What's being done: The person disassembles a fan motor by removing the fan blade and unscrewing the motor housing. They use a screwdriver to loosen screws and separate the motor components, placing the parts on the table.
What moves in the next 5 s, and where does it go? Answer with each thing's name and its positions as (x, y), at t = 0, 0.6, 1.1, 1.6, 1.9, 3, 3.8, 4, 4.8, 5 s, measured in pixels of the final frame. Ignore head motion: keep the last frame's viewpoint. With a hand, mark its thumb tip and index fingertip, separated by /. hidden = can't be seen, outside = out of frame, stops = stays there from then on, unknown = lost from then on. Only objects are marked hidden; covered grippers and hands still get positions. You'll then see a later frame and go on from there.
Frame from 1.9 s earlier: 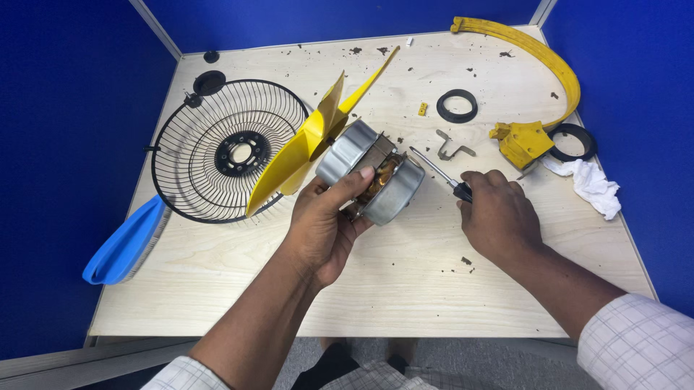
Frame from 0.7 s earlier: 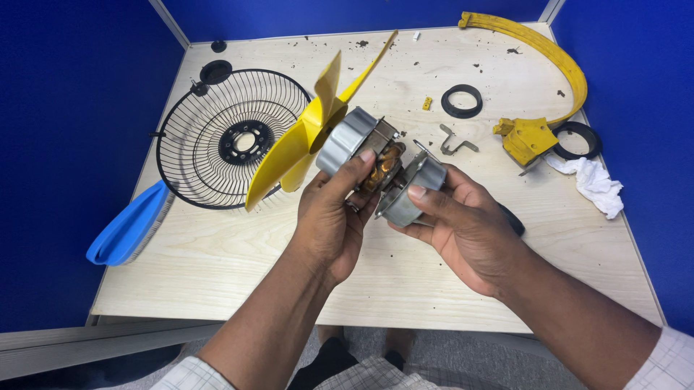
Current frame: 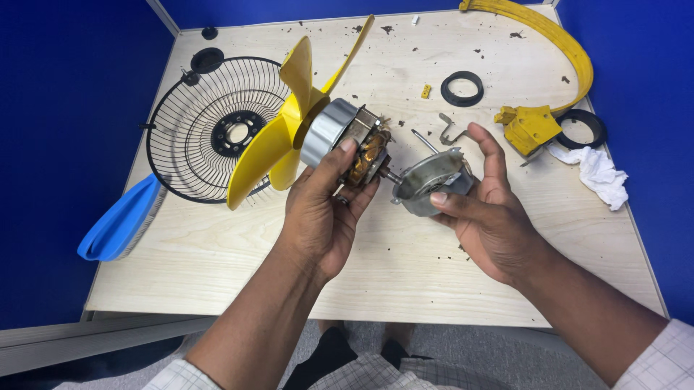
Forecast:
yellow fan blade: (299, 117) (302, 124) (309, 128) (351, 128) (366, 135) (378, 121) (365, 155) (364, 170) (367, 174) (367, 175)
silver fan motor with copper coils: (345, 143) (345, 151) (347, 157) (380, 170) (393, 185) (401, 174) (410, 181) (411, 194) (405, 212) (406, 213)
round metal motor end cover: (434, 182) (426, 188) (426, 184) hidden hidden hidden hidden hidden (403, 152) (403, 152)
left hand: (347, 145)/(358, 153) (343, 151)/(362, 159) (346, 156)/(363, 165) (367, 159)/(389, 165) (378, 157)/(385, 150) (374, 145)/(372, 151) (355, 196)/(339, 129) (369, 211)/(380, 120) (390, 207)/(394, 138) (390, 208)/(393, 154)
right hand: (439, 199)/(469, 130) (414, 220)/(456, 182) (435, 227)/(451, 164) (393, 175)/(383, 167) (405, 187)/(394, 163) (409, 175)/(407, 151) (426, 174)/(398, 150) (425, 180)/(392, 175) (398, 169)/(378, 183) (400, 170)/(376, 183)

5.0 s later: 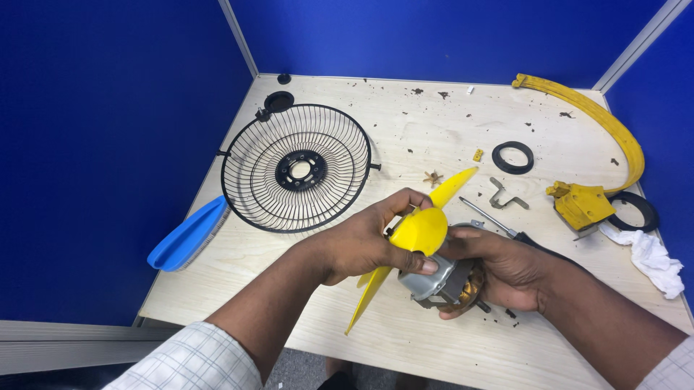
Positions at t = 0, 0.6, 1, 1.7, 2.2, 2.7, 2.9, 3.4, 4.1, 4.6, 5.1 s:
yellow fan blade: (410, 236) (413, 246) (411, 238) (413, 228) (230, 156) (346, 176) (350, 174) (371, 183) (402, 153) (417, 155) (417, 155)
silver fan motor with copper coils: (445, 277) (449, 281) (454, 270) (463, 249) (532, 181) (475, 220) (478, 220) (479, 210) (492, 206) (491, 207) (458, 212)
left hand: (434, 274)/(437, 219) (415, 281)/(429, 234) (426, 272)/(437, 227) (424, 259)/(428, 210) (272, 163)/(270, 123) (363, 196)/(362, 159) (365, 201)/(362, 164) (380, 213)/(390, 171) (395, 168)/(406, 138) (400, 210)/(403, 141) (348, 211)/(355, 197)
right hand: (443, 236)/(415, 242) (465, 241)/(420, 240) (444, 259)/(428, 241) (442, 277)/(430, 224) (517, 163)/(493, 156) (460, 206)/(452, 195) (463, 208)/(454, 195) (458, 208)/(465, 189) (476, 193)/(486, 181) (477, 193)/(486, 180) (443, 203)/(467, 187)

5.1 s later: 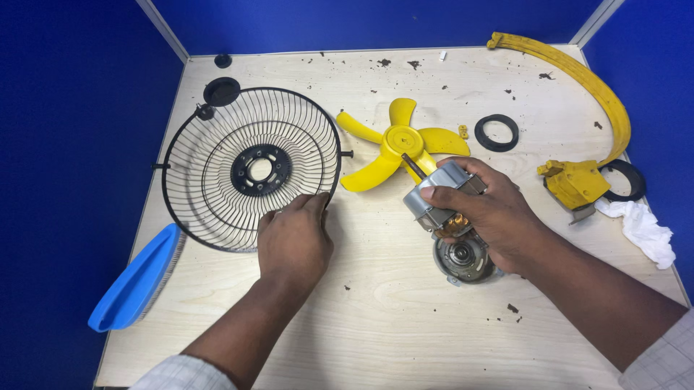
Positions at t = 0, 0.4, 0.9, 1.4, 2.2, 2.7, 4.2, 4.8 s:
silver fan motor with copper coils: (442, 199) (432, 196) (412, 191) (409, 190) (405, 185) (411, 181) (415, 210) (419, 211)
black wire fan grille: (256, 169) (262, 152) stops
left hand: (320, 215)/(326, 195) (363, 173)/(344, 150) (399, 162)/(420, 180) (402, 169)/(407, 185) (383, 147)/(411, 162) (386, 147)/(416, 165) (408, 182)/(389, 167) (410, 173)/(402, 184)
right hand: (427, 194)/(446, 168) (446, 160)/(420, 175) (424, 192)/(419, 158) (419, 190)/(408, 162) (422, 185)/(397, 178) (420, 193)/(415, 176) (447, 182)/(399, 192) (422, 234)/(397, 192)

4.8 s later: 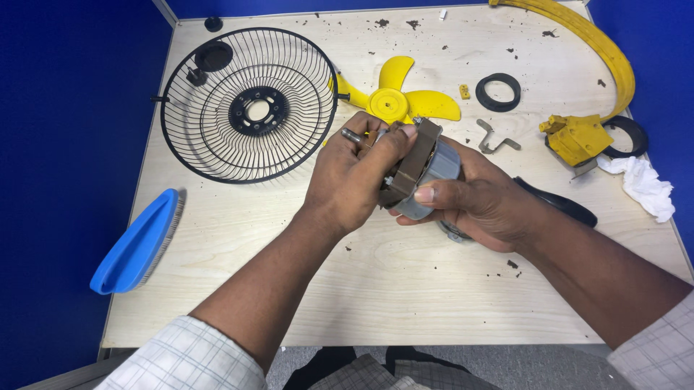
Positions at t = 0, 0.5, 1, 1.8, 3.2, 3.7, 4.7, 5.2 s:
black-handled screwdriver: (534, 193) (534, 193) (534, 193) (534, 193) (534, 193) (534, 193) (534, 193) (551, 228)
silver fan motor with copper coils: (416, 170) (420, 170) (407, 170) (394, 173) (416, 149) (403, 157) (368, 177) (358, 177)
left hand: (408, 130)/(400, 145) (409, 130)/(394, 153) (414, 145)/(381, 142) (378, 130)/(367, 152) (369, 117)/(394, 164) (370, 139)/(390, 122) (367, 162)/(339, 173) (330, 175)/(327, 174)
right hand: (419, 189)/(394, 153) (422, 186)/(398, 159) (411, 201)/(397, 170) (420, 187)/(414, 145) (466, 118)/(431, 128) (430, 199)/(437, 159) (482, 199)/(481, 189) (514, 215)/(516, 199)

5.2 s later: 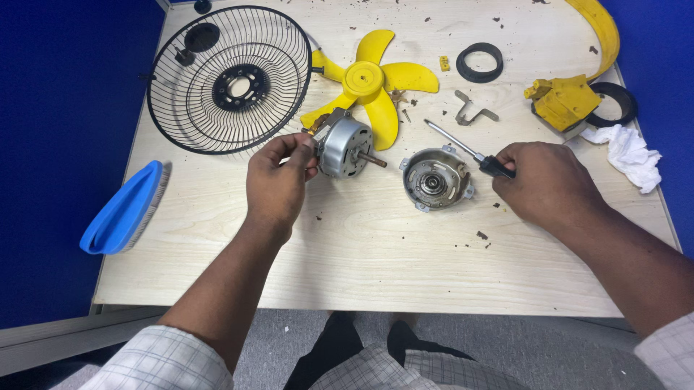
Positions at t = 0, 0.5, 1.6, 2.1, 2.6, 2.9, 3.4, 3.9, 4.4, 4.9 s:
black-handled screwdriver: (494, 167) (410, 231) (403, 218) (411, 221) (410, 212) (409, 220) (414, 209) (414, 211) (406, 197) (394, 205)
left hand: (315, 143)/(314, 144) (312, 151)/(302, 132) (317, 153)/(312, 135) (319, 153)/(314, 138) stops
right hand: (500, 184)/(504, 168) (396, 222)/(410, 210) (403, 215)/(401, 194) (421, 196)/(402, 188) (422, 195)/(411, 199) (418, 202)/(412, 219) (420, 194)/(404, 188) (408, 216)/(408, 214) (406, 210)/(411, 211) (400, 211)/(411, 208)

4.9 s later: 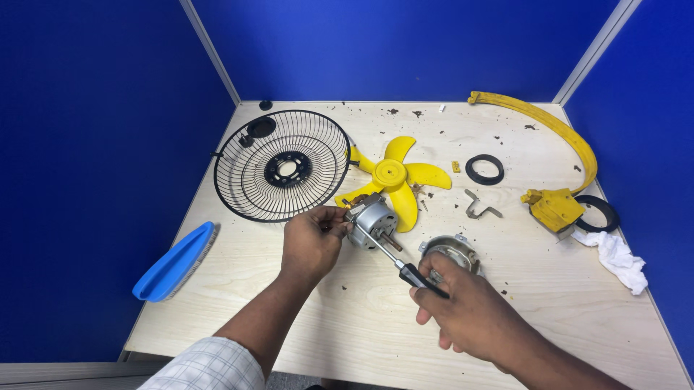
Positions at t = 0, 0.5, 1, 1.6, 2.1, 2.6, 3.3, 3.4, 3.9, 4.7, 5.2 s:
black-handled screwdriver: (412, 276) (419, 272) (415, 275) (416, 275) (417, 280) (410, 281) (418, 275) (416, 274) (421, 274) (423, 268) (429, 268)
right hand: (413, 289)/(422, 288) (433, 272)/(432, 300) (426, 265)/(426, 290) (418, 287)/(427, 302) (423, 283)/(423, 305) (428, 278)/(411, 297) (420, 284)/(427, 294) (426, 275)/(427, 296) (431, 271)/(429, 297) (414, 271)/(427, 279) (424, 268)/(429, 275)

